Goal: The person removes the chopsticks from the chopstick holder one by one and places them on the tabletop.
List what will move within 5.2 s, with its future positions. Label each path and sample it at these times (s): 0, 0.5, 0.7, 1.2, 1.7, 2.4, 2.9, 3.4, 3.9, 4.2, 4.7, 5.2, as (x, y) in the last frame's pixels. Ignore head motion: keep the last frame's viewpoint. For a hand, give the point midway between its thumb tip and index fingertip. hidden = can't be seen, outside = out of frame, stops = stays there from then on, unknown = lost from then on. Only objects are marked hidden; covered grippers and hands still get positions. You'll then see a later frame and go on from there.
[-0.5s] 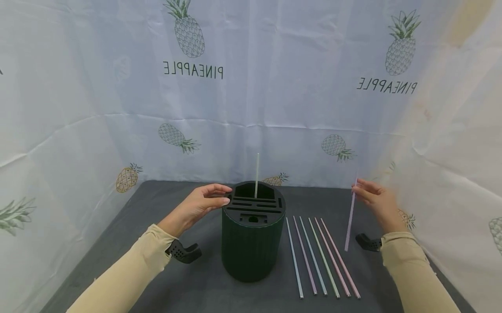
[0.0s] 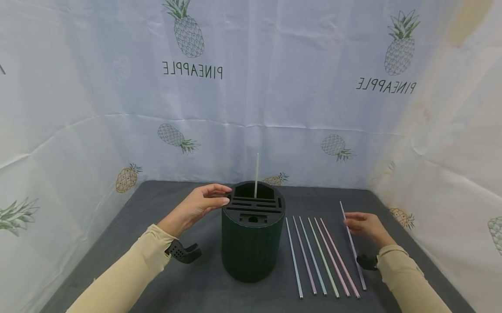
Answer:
light purple chopstick: (352, 243) (349, 254) stops
pale green chopstick: (256, 183) (256, 183) (256, 183) (256, 183) (256, 183) (256, 183) (256, 184) (264, 173) (323, 138) (354, 162) (365, 225) (360, 251)
right hand: (348, 222) (341, 234) (339, 234) (338, 235) (314, 170) (259, 168) (255, 180) (271, 153) (343, 110) (371, 138) (363, 199) (353, 226)

